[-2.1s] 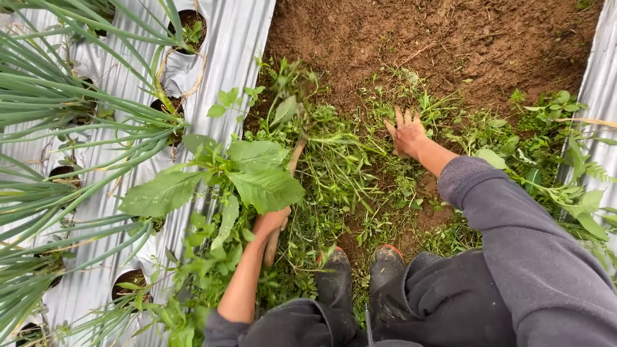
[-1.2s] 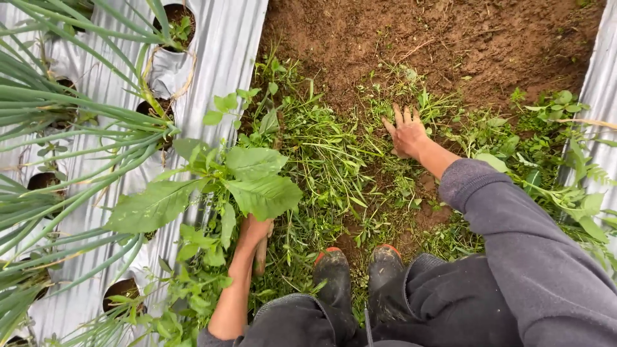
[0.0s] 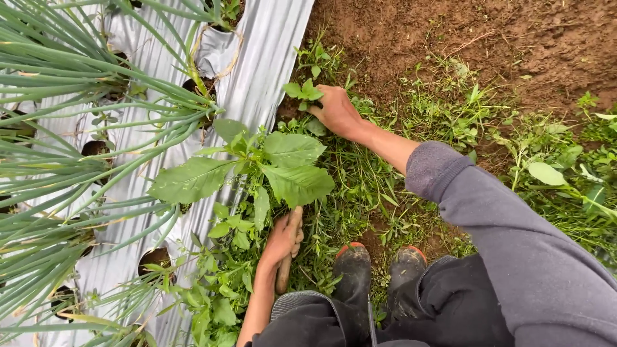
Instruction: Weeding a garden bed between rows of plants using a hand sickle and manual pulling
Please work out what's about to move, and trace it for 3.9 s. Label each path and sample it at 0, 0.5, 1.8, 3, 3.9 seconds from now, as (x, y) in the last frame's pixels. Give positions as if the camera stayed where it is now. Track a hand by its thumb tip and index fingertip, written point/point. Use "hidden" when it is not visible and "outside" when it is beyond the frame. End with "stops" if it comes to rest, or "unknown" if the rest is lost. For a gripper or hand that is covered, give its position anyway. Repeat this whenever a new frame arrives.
hand sickle with wooden handle: (296, 212) (326, 203) (329, 213) (330, 208) (331, 205)
small leafy weed tuft: (318, 60) (318, 60) (327, 47) (350, 113) hidden
left hand: (298, 208)/(302, 228) (309, 240)/(308, 256) (313, 246)/(314, 254) (316, 241)/(313, 255) (313, 239)/(310, 252)
right hand: (307, 111)/(306, 99) (342, 106)/(343, 107) (318, 52)/(321, 51) (357, 134)/(365, 148) (335, 100)/(345, 114)

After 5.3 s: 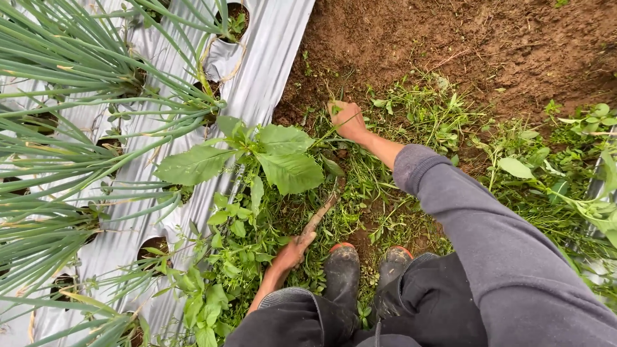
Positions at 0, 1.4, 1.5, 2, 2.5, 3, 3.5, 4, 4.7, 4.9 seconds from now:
hand sickle with wooden handle: (326, 207) (323, 165) (323, 169) (314, 179) (319, 169) (317, 187) (317, 175) (328, 180) (327, 168) (329, 166)
left hand: (311, 240)/(307, 251) (318, 193)/(320, 202) (315, 205)/(317, 214) (311, 199)/(315, 211) (303, 208)/(308, 221) (305, 211)/(308, 225) (301, 220)/(303, 233) (315, 211)/(317, 228) (311, 209)/(316, 228) (315, 208)/(319, 222)
right hand: (329, 103)/(335, 118) (434, 155)/(453, 140) (436, 155)/(455, 139) stops

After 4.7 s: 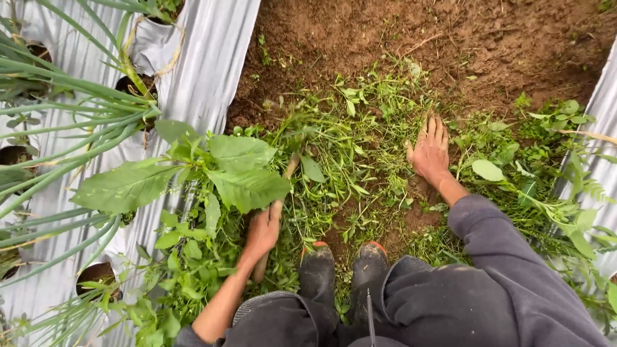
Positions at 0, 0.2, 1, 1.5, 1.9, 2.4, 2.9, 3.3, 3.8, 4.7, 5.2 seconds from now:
hand sickle with wooden handle: (291, 166) (293, 164) (313, 191) (314, 186) (313, 188) (314, 188) (314, 189) (314, 188) (315, 190) (313, 187) (296, 160)
left hand: (277, 213)/(283, 230) (280, 211)/(286, 225) (296, 224)/(291, 225) (293, 226)/(289, 232) (291, 228)/(289, 230) (293, 224)/(289, 233) (295, 224)/(291, 231) (294, 225)/(290, 232) (294, 224)/(288, 234) (291, 230)/(290, 231) (304, 193)/(305, 166)
right hand: (407, 146)/(425, 125) (406, 146)/(423, 124) (265, 109)/(270, 103) (319, 94)/(323, 104) (286, 125)/(293, 126) (300, 89)/(307, 68) (284, 41)/(284, 40) (274, 60)/(293, 64) (314, 42)/(309, 53) (385, 106)/(389, 101) (387, 158)/(400, 139)

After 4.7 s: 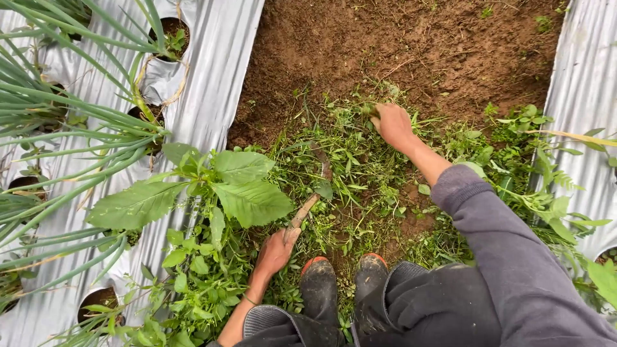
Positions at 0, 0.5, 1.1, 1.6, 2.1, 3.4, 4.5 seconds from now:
hand sickle with wooden handle: (312, 200) (296, 167) (316, 148) (335, 162) (326, 151) (308, 161) (293, 196)
left hand: (293, 244)/(293, 245) (305, 196)/(304, 173) (311, 165)/(305, 152) (328, 192)/(324, 195) (318, 169)/(314, 153) (291, 207)/(296, 197) (282, 221)/(283, 245)
right hand: (373, 120)/(376, 116) (379, 167)/(390, 150) stops

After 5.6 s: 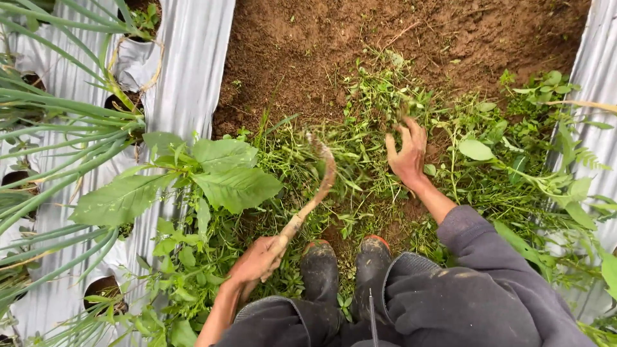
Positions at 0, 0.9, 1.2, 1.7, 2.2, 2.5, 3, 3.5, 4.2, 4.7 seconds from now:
hand sickle with wooden handle: (309, 206) (257, 213) (265, 225) (279, 202) (265, 248) (291, 195) (266, 222) (83, 278) (233, 219) (235, 286)
large broad-leaved weed: (183, 173) (183, 173) (183, 173) (183, 173) (183, 173) (183, 173) (183, 173) (173, 180) (272, 168) (288, 178)
handful of cut weeds: (333, 159) (309, 182) (337, 204) (323, 181) (340, 182) (394, 135) (392, 107) stops
left hand: (282, 240)/(278, 256) (248, 260)/(237, 247) (263, 259)/(256, 259) (274, 236)/(271, 238) (251, 275)/(258, 285) (287, 227)/(280, 230) (276, 251)/(265, 251) (179, 268)/(196, 284) (246, 254)/(234, 264) (242, 320)/(236, 329)
right hand: (386, 137)/(391, 126) (321, 182)/(331, 180) (354, 208)/(355, 201) (327, 186)/(329, 174) (357, 178)/(348, 175) (387, 132)/(399, 134) (341, 147)/(346, 127) (225, 210)/(206, 206) (265, 160)/(270, 151) (309, 201)/(316, 186)

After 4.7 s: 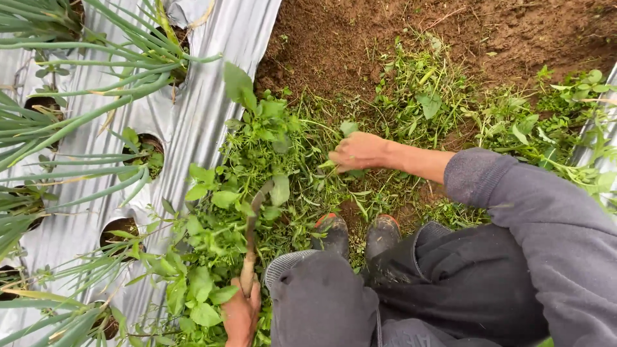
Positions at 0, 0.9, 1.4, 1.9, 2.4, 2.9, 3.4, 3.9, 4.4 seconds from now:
hand sickle with wooden handle: (251, 249) (247, 195) (240, 218) (261, 176) (268, 199) (274, 208) (264, 215) (268, 234) (288, 161)
large broad-leaved weed: (323, 147) (289, 141) (339, 173) (307, 145) (326, 141) (330, 144) (333, 141) (340, 124) (330, 124)
left hand: (255, 281)/(247, 290) (260, 232)/(250, 237) (258, 239)/(250, 249) (277, 211)/(265, 224) (274, 232)/(260, 247) (282, 238)/(274, 245) (279, 243)/(263, 246) (278, 243)/(264, 246) (294, 192)/(282, 196)
right hand: (337, 173)/(345, 159) (289, 132)/(290, 130) (323, 197)/(312, 179) (307, 135)/(302, 118) (319, 137)/(304, 134) (322, 136)/(315, 135) (327, 134)/(320, 139) (361, 115)/(352, 112) (345, 129)/(338, 111)

